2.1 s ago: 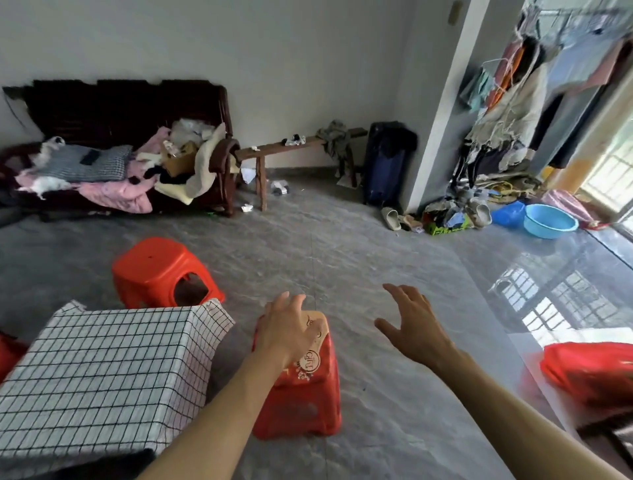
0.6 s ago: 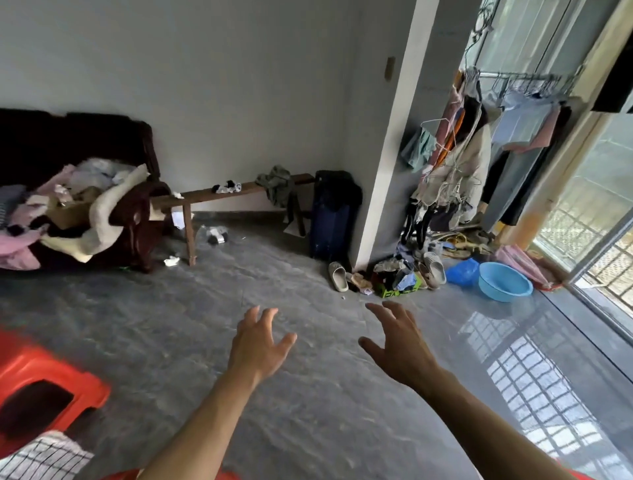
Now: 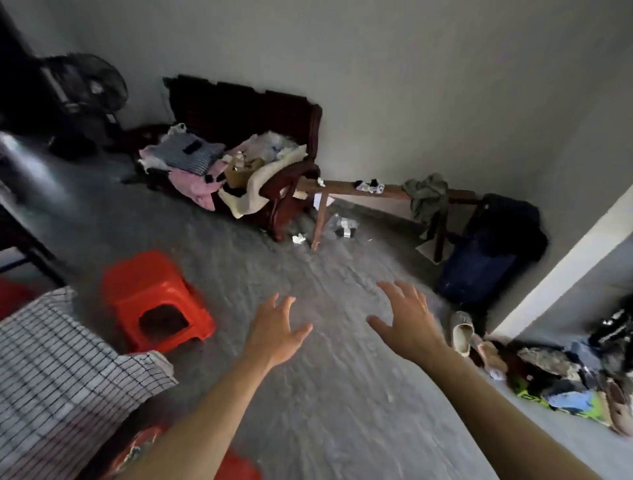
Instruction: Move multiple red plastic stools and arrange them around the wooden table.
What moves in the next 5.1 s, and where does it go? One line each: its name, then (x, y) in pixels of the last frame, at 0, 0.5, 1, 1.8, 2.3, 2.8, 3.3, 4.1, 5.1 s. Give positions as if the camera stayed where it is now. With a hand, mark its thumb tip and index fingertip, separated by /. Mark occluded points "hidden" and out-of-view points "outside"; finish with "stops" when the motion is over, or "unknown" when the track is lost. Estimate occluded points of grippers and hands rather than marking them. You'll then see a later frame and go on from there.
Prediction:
left hand: (310, 325)/(291, 297) (257, 255)/(238, 244) (226, 213)/(213, 219) (182, 177)/(168, 180) (123, 171)/(109, 177) (85, 165)/(81, 178) (47, 192)/(44, 207) (89, 210)/(103, 216) (142, 267)/(154, 271)
right hand: (366, 315)/(380, 280) (282, 242)/(284, 220) (250, 205)/(250, 190) (198, 158)/(194, 151) (143, 150)/(137, 150) (88, 147)/(76, 148) (34, 176)/(11, 180) (39, 210)/(37, 227) (122, 272)/(109, 292)

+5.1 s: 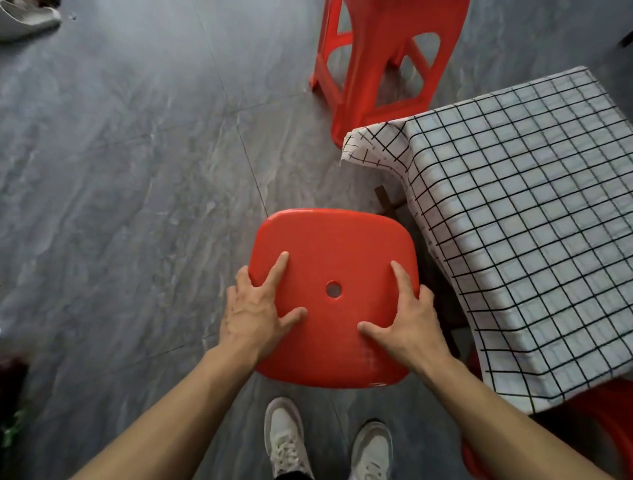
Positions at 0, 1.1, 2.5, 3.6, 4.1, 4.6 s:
red plastic stool: (333, 296) (296, 310) (325, 352) stops
left hand: (305, 307)/(283, 249) (248, 333)/(203, 278) (305, 366)/(269, 305) unknown
right hand: (356, 326)/(397, 259) (315, 334)/(335, 262) (410, 368)/(451, 269) unknown

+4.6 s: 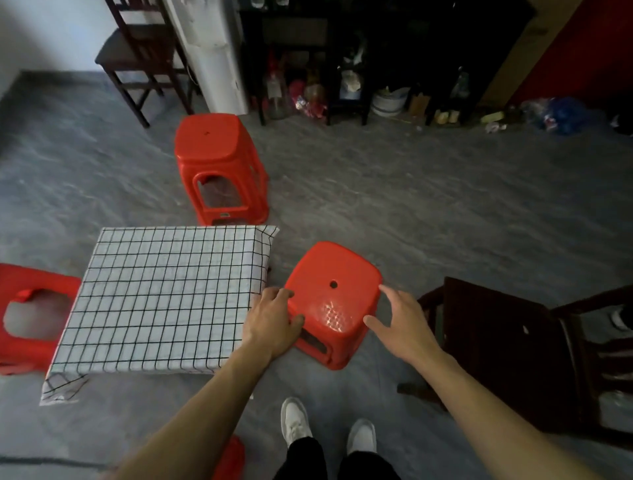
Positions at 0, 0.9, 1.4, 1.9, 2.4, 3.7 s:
red plastic stool: (331, 299) (339, 296) (335, 297) (327, 303) (345, 306) (380, 297)
left hand: (301, 314)/(291, 292) (310, 302)/(308, 273) (309, 309)/(301, 278) (303, 311)/(292, 282) (326, 316)/(311, 287) (349, 314)/(347, 282)
right hand: (364, 317)/(382, 284) (338, 308)/(359, 282) (341, 314)/(360, 282) (338, 312)/(351, 279) (355, 311)/(371, 283) (387, 318)/(398, 295)

